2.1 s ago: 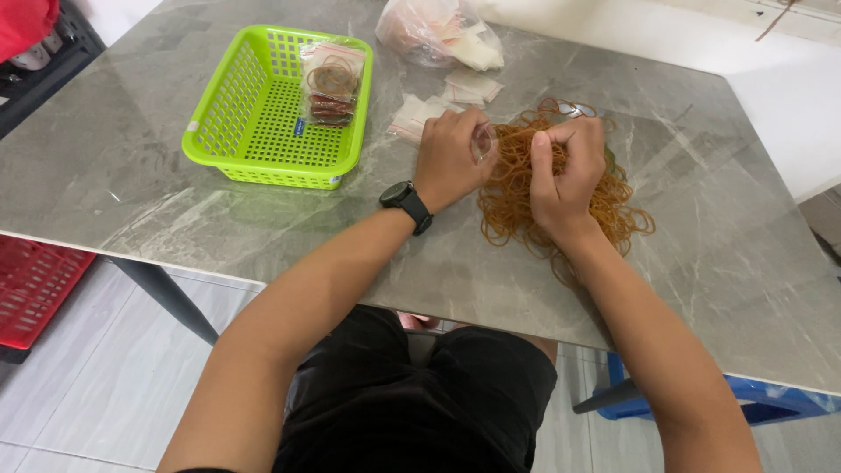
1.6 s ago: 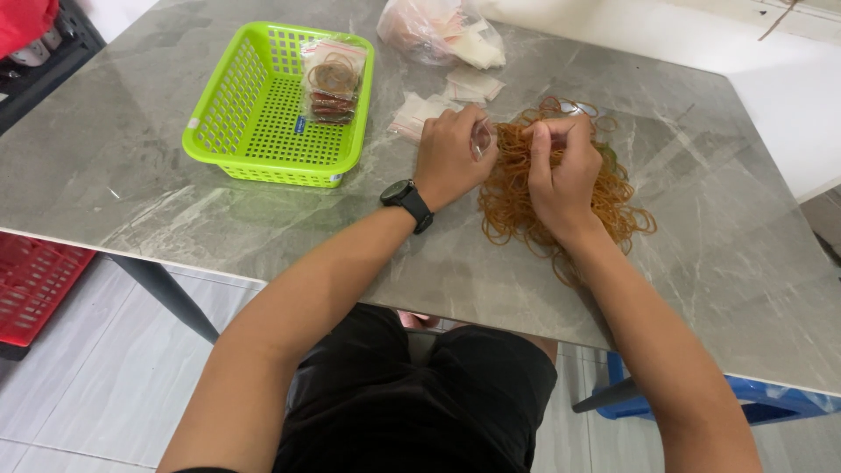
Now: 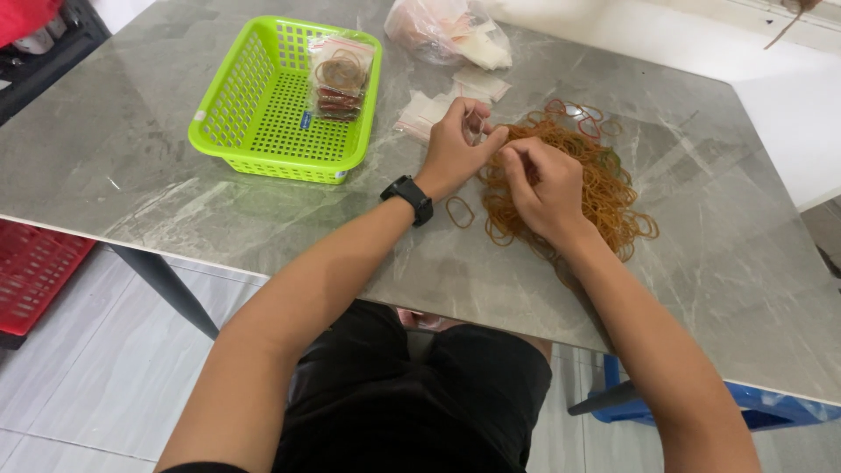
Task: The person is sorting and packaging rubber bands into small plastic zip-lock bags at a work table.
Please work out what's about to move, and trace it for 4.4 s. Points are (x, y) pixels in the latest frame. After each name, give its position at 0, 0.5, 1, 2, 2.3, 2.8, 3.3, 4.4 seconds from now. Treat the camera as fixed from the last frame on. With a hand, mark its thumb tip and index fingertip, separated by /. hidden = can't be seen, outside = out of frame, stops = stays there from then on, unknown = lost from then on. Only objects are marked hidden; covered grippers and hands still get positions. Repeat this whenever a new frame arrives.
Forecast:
left hand: (507, 131)/(486, 118) (498, 123)/(482, 117) (491, 116)/(479, 116) (490, 122)/(478, 117) (491, 124)/(478, 117) (491, 124)/(480, 118) (485, 123)/(473, 118) (478, 127)/(471, 122)
right hand: (511, 148)/(500, 155) (465, 202)/(465, 185) (457, 238)/(448, 196) (463, 201)/(471, 195) (465, 203)/(468, 198) (466, 204)/(469, 198) (467, 203)/(469, 196) (470, 197)/(471, 194)

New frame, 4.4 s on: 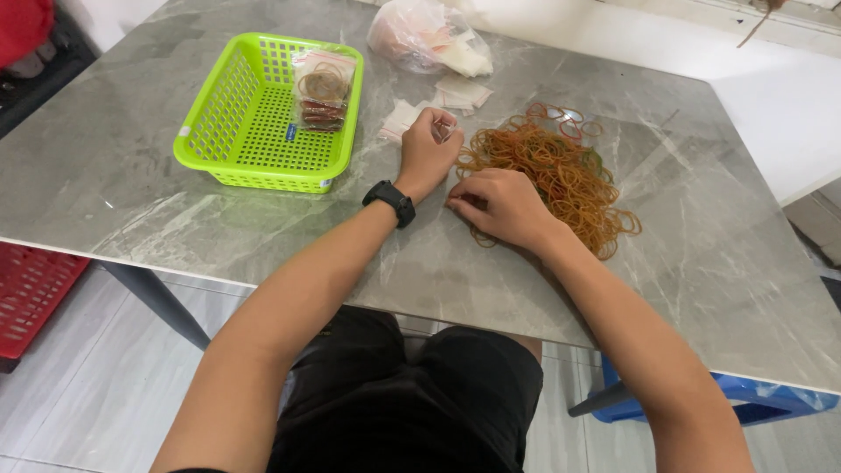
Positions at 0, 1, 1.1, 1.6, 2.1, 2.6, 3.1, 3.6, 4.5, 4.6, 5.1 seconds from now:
small zip-lock bag with rubber bands: (443, 130) (447, 127) (450, 127) (447, 140) (472, 155) (474, 158) (483, 170) stops
left hand: (458, 133)/(452, 128) (460, 119)/(459, 112) (459, 107)/(462, 111) (436, 96)/(444, 111) (463, 111)/(464, 130) (467, 123)/(465, 135) (484, 133)/(483, 140) (491, 140)/(488, 145) (488, 136)/(481, 140) (483, 132)/(479, 137) (492, 136)/(478, 137)
right hand: (452, 201)/(452, 198) (476, 179)/(466, 167) (472, 176)/(466, 164) (451, 186)/(460, 189) (468, 164)/(472, 177) (480, 150)/(481, 165) (493, 145)/(490, 145) (499, 143)/(493, 150) stops

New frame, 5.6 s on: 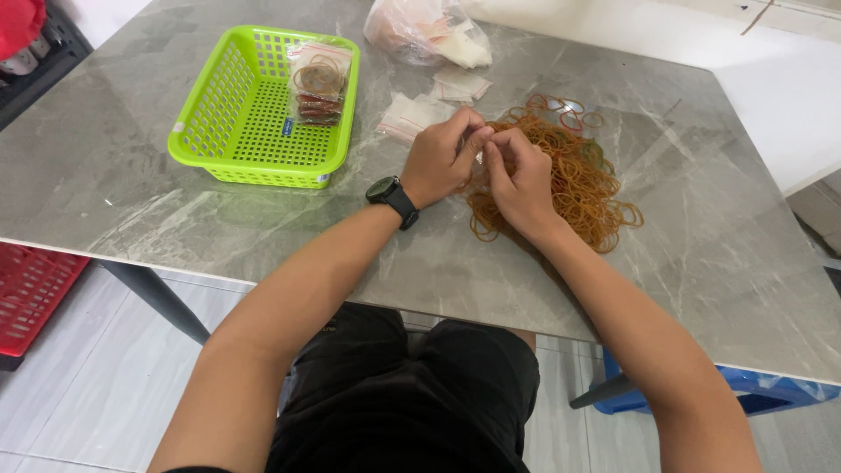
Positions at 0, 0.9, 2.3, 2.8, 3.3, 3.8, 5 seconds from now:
small zip-lock bag with rubber bands: (478, 166) (474, 162) (470, 158) (468, 159) (468, 159) (461, 166) (309, 143)
left hand: (489, 130)/(481, 139) (482, 123)/(477, 130) (475, 118)/(471, 130) (474, 119)/(474, 134) (475, 118)/(472, 129) (432, 142)/(422, 119) (435, 140)/(437, 127)
right hand: (491, 142)/(484, 152) (485, 143)/(484, 177) (472, 155)/(480, 177) (471, 160)/(476, 176) (471, 160)/(480, 171) (476, 156)/(479, 156) (362, 93)/(369, 72)

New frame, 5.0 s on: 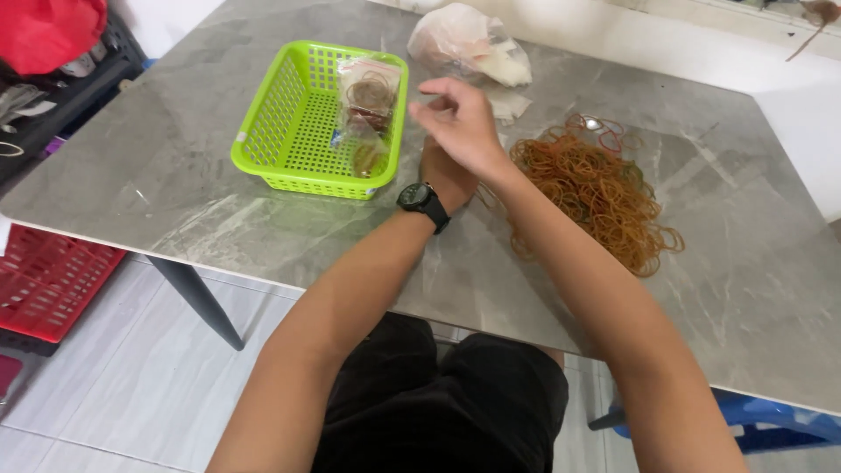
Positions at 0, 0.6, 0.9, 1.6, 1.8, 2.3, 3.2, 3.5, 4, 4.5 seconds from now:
small clear zip-lock bag: hidden (508, 134) (516, 136) (521, 123) (521, 125) (518, 131) (511, 149) (515, 151) (517, 147) (524, 142)
left hand: (472, 154)/(474, 141) (504, 132)/(496, 133) (508, 135)/(515, 134) (507, 152)/(512, 142) (506, 155)/(510, 143) (500, 162)/(507, 146) (511, 151)/(511, 150) (513, 154)/(515, 154) (515, 141)/(518, 143) (520, 139)/(520, 138)
right hand: (413, 107)/(419, 87) (515, 141)/(513, 138) (510, 145)/(506, 144) (522, 148)/(517, 161) (523, 148)/(517, 165) (520, 150)/(514, 162) (524, 142)/(520, 163) (531, 143)/(518, 164) (526, 146)/(520, 164) (526, 137)/(521, 165)

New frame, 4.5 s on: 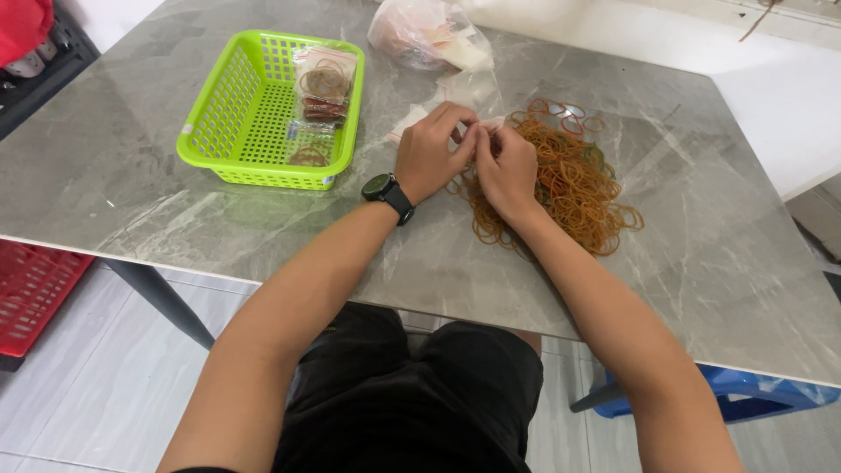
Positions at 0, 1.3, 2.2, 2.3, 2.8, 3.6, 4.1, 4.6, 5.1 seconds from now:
small clear zip-lock bag: (478, 129) (472, 127) (472, 133) (470, 132) (486, 147) (468, 121) (445, 103) stops
left hand: (473, 127)/(474, 125) (468, 137)/(474, 124) (444, 104)/(441, 129) (437, 101)/(434, 123) (505, 177)/(500, 126) (487, 134)/(465, 104) (459, 107)/(440, 88) stops
right hand: (480, 124)/(478, 152) (484, 126)/(480, 149) (487, 140)/(489, 157) (488, 143)/(491, 158) (488, 144)/(494, 158) (491, 123)/(488, 138) (475, 154)/(472, 153) (448, 176)/(443, 163) (448, 177)/(449, 175)

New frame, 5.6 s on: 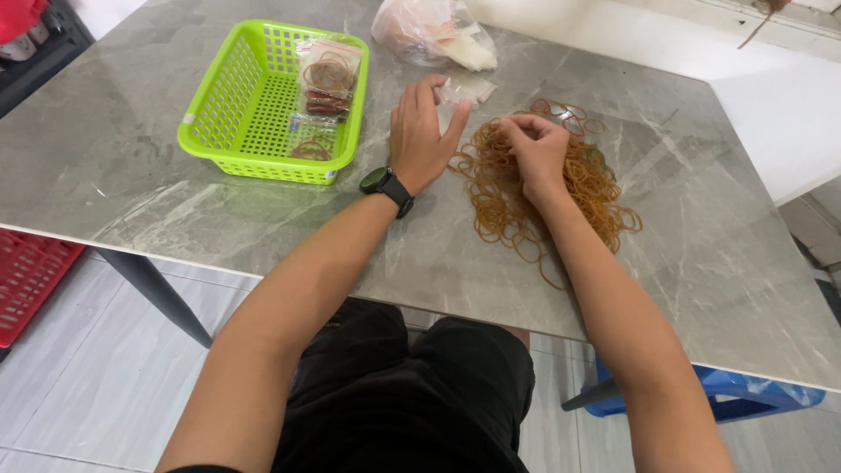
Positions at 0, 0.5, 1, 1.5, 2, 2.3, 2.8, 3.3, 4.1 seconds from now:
small clear zip-lock bag: (451, 101) (468, 127) (478, 135) (479, 140) (474, 133) (454, 99) (457, 102) stops
brown rubber band: (491, 134) (518, 122) (507, 129) (494, 136) (483, 133) (461, 99) hidden hidden hidden
left hand: (466, 104)/(446, 86) (488, 146)/(470, 110) (496, 159)/(481, 121) (494, 160)/(483, 125) (495, 147)/(482, 115) (468, 106)/(451, 78) (476, 112)/(460, 86) stops
right hand: (501, 121)/(499, 124) (544, 115)/(538, 118) (535, 124)/(527, 125) (507, 136)/(503, 134) (504, 132)/(506, 138) (488, 144)/(491, 146) (466, 161)/(467, 159) (467, 158)/(477, 161) (461, 159)/(474, 160)

